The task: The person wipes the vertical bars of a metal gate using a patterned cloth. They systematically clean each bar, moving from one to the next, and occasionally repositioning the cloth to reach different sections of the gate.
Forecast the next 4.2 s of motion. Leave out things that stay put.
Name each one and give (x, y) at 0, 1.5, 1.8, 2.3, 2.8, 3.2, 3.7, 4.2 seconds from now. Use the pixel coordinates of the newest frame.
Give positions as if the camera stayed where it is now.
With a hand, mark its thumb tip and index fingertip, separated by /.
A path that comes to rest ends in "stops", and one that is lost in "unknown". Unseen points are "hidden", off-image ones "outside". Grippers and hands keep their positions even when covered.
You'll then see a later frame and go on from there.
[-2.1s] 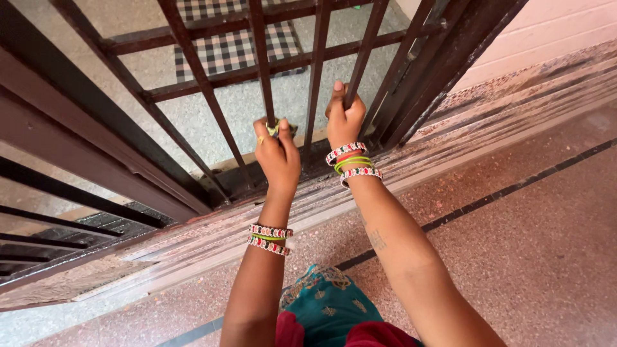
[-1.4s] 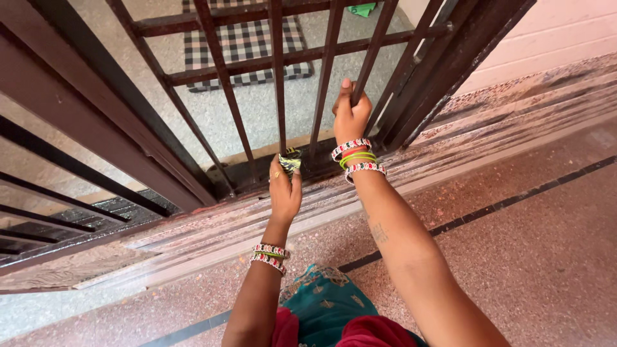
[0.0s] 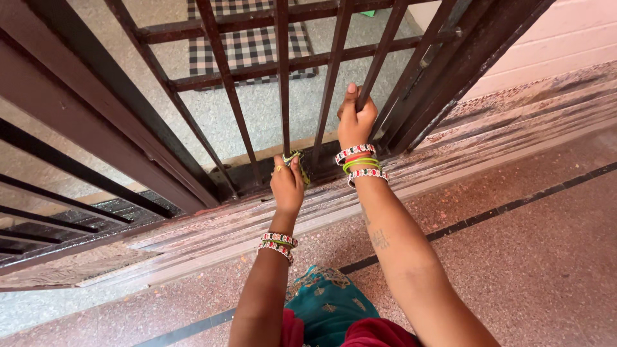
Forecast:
yellow and dark patterned cloth: (295, 163) (296, 161) (296, 150) (296, 94) (295, 130) (290, 161) (290, 83) (293, 95)
left hand: (295, 156)/(288, 160) (296, 157)/(289, 160) (297, 145)/(285, 143) (293, 85)/(287, 91) (292, 126)/(287, 126) (295, 161)/(287, 163) (292, 80)/(285, 85) (292, 91)/(284, 91)
right hand: (352, 86)/(352, 108) (353, 84)/(353, 108) (351, 85)/(351, 108) (350, 85)/(350, 109) (350, 87)/(349, 109) (350, 87)/(351, 109) (347, 90)/(347, 112) (316, 184)/(341, 156)

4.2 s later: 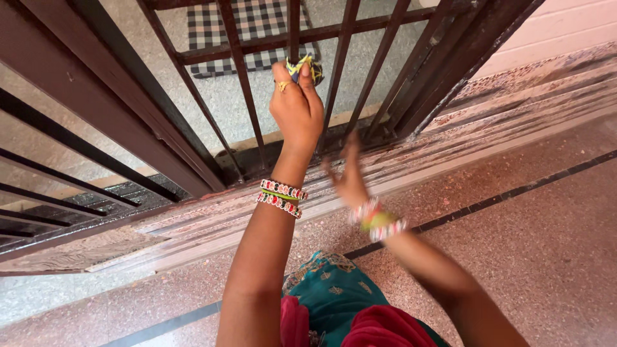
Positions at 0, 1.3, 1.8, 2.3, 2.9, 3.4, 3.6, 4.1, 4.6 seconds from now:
yellow and dark patterned cloth: (304, 69) (295, 69) (307, 80) (301, 94) (300, 145) (306, 63) (303, 69) (298, 119) (300, 128)
left hand: (303, 65)/(295, 66) (294, 59)/(290, 61) (304, 72)/(296, 70) (298, 87)/(296, 89) (299, 141)/(292, 142) (303, 63)/(295, 64) (312, 60)/(302, 63) (302, 114)/(295, 115) (299, 125)/(289, 122)

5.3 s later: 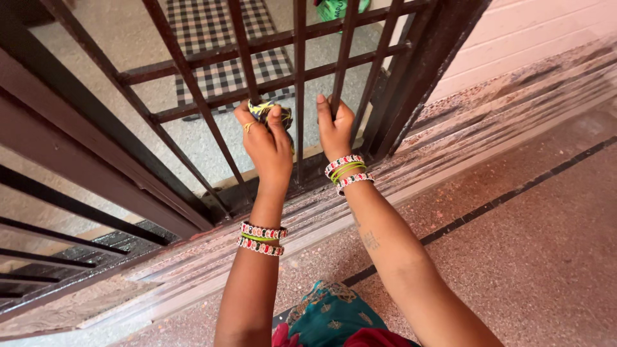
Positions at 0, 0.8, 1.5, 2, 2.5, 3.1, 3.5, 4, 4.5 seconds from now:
yellow and dark patterned cloth: (269, 114) (285, 166) (278, 188) (292, 206) (332, 189) (309, 146) (307, 146) (289, 123) (305, 167)
left hand: (274, 106)/(258, 102) (292, 167)/(280, 170) (269, 193)/(267, 181) (274, 203)/(279, 196) (281, 206)/(283, 202) (291, 138)/(284, 136) (285, 130)/(287, 142) (282, 139)/(282, 135) (281, 133)/(282, 142)
right hand: (319, 98)/(326, 118) (224, 320)/(204, 322) (284, 284)/(281, 264) (304, 205)/(299, 169) (337, 180)/(334, 178) (330, 145)/(317, 138) (315, 140)/(311, 131) (302, 115)/(302, 115) (303, 166)/(303, 158)

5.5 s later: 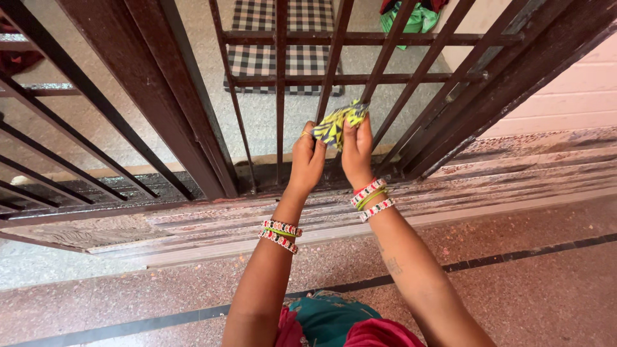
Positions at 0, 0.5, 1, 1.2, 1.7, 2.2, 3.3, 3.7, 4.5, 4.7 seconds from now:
yellow and dark patterned cloth: (338, 123) (331, 164) (345, 106) (343, 109) (336, 132) (324, 167) (346, 120) (334, 152) (342, 97) (341, 95)
left hand: (325, 132)/(322, 133) (326, 131)/(322, 139) (324, 128)/(321, 135) (324, 128)/(321, 134) (326, 123)/(326, 131) (328, 116)/(322, 136) (325, 130)/(324, 130) (325, 118)/(318, 140) (320, 124)/(313, 144) (320, 123)/(312, 142)
right hand: (348, 121)/(345, 113) (329, 165)/(330, 156) (355, 101)/(349, 95) (353, 106)/(348, 98) (343, 130)/(338, 123) (328, 162)/(326, 156) (357, 116)/(350, 111) (336, 152)/(333, 143) (355, 100)/(351, 87) (357, 91)/(352, 79)

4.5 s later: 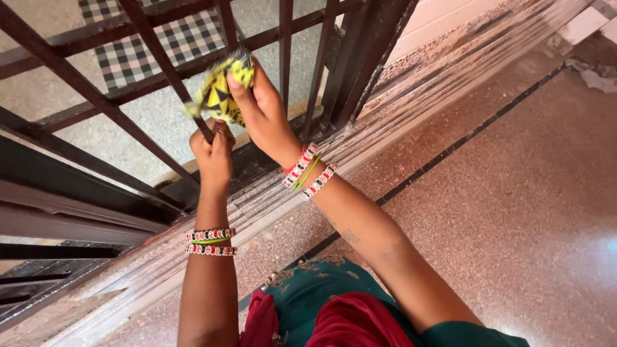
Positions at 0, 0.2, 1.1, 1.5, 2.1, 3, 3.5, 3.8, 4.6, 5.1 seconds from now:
yellow and dark patterned cloth: (222, 90) (219, 89) (249, 148) (229, 78) (250, 135) (213, 74) (234, 114) (243, 146) (217, 74) (244, 127)
left hand: (220, 122)/(224, 144) (221, 121)/(224, 143) (223, 112)/(223, 136) (225, 112)/(226, 134) (226, 111)/(223, 137) (214, 109)/(216, 131) (221, 117)/(223, 125) (216, 110)/(212, 135) (218, 109)/(219, 128) (225, 112)/(218, 135)
right hand: (235, 88)/(228, 76) (230, 79)/(224, 67) (253, 149)/(257, 132) (232, 73)/(235, 62) (254, 139)/(259, 119) (218, 68)/(223, 58) (239, 116)/(242, 102) (245, 145)/(246, 132) (222, 69)/(222, 60) (245, 127)/(244, 112)

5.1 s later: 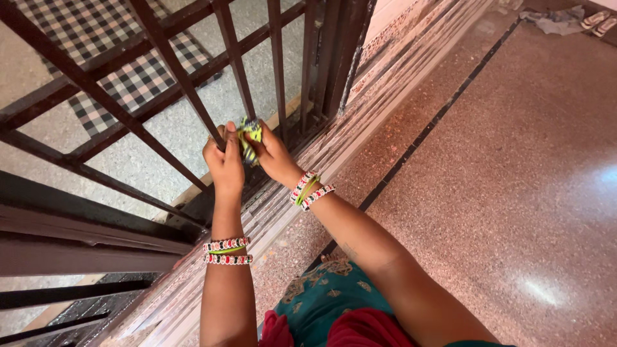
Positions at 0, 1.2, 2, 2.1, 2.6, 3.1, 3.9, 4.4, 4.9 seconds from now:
yellow and dark patterned cloth: (250, 139) (228, 121) (254, 154) (237, 129) (232, 114) (255, 150) (225, 108) (236, 134) (260, 165)
left hand: (231, 127)/(230, 151) (221, 142)/(227, 146) (224, 137)/(232, 157) (222, 138)/(230, 156) (229, 138)/(236, 149) (228, 136)/(236, 149) (224, 136)/(232, 150) (230, 145)/(230, 137) (224, 136)/(231, 151)
right hand: (251, 139)/(246, 124) (234, 112)/(228, 113) (249, 148)/(244, 145) (239, 122)/(234, 122) (238, 102)/(233, 108) (253, 147)/(246, 145) (228, 95)/(225, 102) (240, 126)/(235, 128) (256, 163)/(254, 160)

